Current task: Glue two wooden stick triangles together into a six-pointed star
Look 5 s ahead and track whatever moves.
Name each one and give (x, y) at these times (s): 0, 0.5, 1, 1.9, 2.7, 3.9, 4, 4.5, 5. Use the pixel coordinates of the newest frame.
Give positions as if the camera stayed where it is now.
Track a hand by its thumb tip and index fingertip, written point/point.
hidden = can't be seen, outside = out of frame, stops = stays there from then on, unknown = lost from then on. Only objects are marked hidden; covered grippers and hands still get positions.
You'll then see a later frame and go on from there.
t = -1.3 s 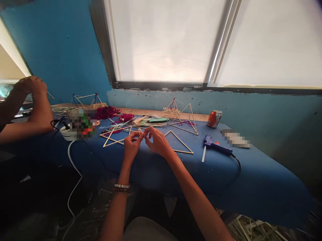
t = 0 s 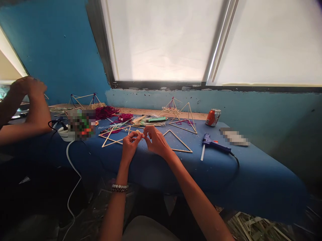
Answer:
right hand: (146, 136)/(144, 133) (146, 136)/(145, 133) (146, 138)/(145, 134) (147, 135)/(147, 132) (146, 137)/(148, 130) (146, 139)/(147, 129) (146, 139)/(147, 129) (146, 139)/(148, 129) (147, 137)/(147, 126)

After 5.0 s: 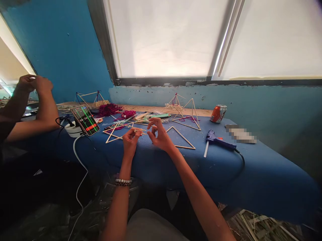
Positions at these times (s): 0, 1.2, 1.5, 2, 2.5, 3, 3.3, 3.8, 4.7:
right hand: (148, 133)/(149, 122) (148, 131)/(147, 131) (147, 131)/(147, 131) (147, 131)/(148, 132) (148, 131)/(150, 133) (151, 127)/(152, 128) (154, 124)/(155, 128) (154, 124)/(158, 128) (145, 132)/(147, 133)

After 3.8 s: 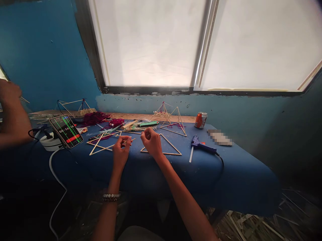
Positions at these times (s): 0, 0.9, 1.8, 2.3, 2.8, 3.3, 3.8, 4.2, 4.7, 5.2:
green and black utility knife: (147, 124) (147, 124) (143, 123) (150, 115) (141, 131) (143, 130) (143, 131) (145, 129) (142, 132) (149, 126)
bunch of short wooden stick pieces: (129, 141) (130, 141) (130, 139) (130, 133) (130, 133) (131, 131) (130, 131) stops
left hand: (131, 137)/(130, 139) (132, 138)/(131, 139) (132, 138)/(132, 138) (133, 129)/(133, 129) (131, 128)/(131, 127) (134, 130)/(134, 129) (132, 130)/(131, 128) (133, 130)/(129, 127) stops
right hand: (142, 133)/(145, 137) (132, 142)/(134, 143) (142, 126)/(144, 122) (149, 117)/(148, 113) (143, 134)/(140, 127) (144, 134)/(140, 126) (143, 135)/(141, 127) (145, 132)/(144, 124) (143, 136)/(141, 127) (147, 130)/(146, 122)

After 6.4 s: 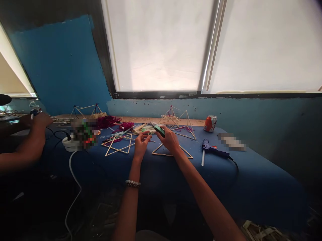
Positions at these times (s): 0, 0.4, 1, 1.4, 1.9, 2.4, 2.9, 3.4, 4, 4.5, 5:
green and black utility knife: (159, 129) (160, 130) (170, 140) (181, 157) (176, 160) (167, 130) (159, 133) (159, 129) (158, 130) (158, 130) (167, 137)
bunch of short wooden stick pieces: (147, 135) (147, 137) (149, 158) (156, 171) (154, 169) (148, 133) (145, 138) (145, 135) (144, 134) (150, 141) (154, 141)
left hand: (152, 135)/(149, 131) (151, 134)/(150, 136) (159, 153)/(158, 152) (165, 167)/(167, 171) (163, 169)/(164, 171) (151, 132)/(152, 129) (150, 133)/(145, 134) (151, 133)/(145, 132) (149, 133)/(143, 130) (153, 138)/(152, 135) (164, 152)/(163, 149)
right hand: (157, 132)/(158, 128) (151, 135)/(160, 131) (153, 148)/(168, 146) (162, 163)/(177, 159) (164, 163)/(176, 167) (161, 134)/(165, 129) (155, 138)/(158, 133) (157, 132)/(162, 133) (156, 133)/(162, 135) (155, 135)/(162, 135) (157, 150)/(169, 139)

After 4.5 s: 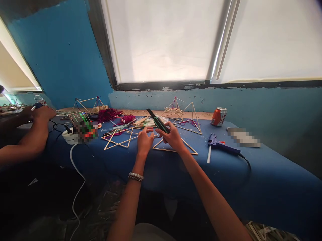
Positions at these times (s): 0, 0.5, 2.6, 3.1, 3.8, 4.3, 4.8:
green and black utility knife: (159, 123) (169, 131) (161, 135) (169, 135) (170, 138) (171, 135) (167, 134)
left hand: (154, 132)/(153, 128) (164, 148)/(163, 144) unknown
right hand: (155, 129)/(163, 128) (157, 146)/(171, 133) (157, 137)/(161, 132) (161, 143)/(169, 128) (164, 144)/(167, 133) (170, 137)/(171, 130) (164, 139)/(166, 130)

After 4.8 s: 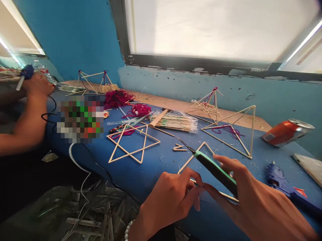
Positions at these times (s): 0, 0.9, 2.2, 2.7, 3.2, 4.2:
green and black utility knife: (211, 167) (192, 153) (190, 132) (192, 132) stops
left hand: (204, 188)/(202, 190) (188, 171)/(186, 178) (178, 167)/(187, 184) unknown
right hand: (212, 185)/(213, 161) (192, 167)/(195, 148) (196, 135)/(195, 132) (214, 134)/(219, 141) unknown

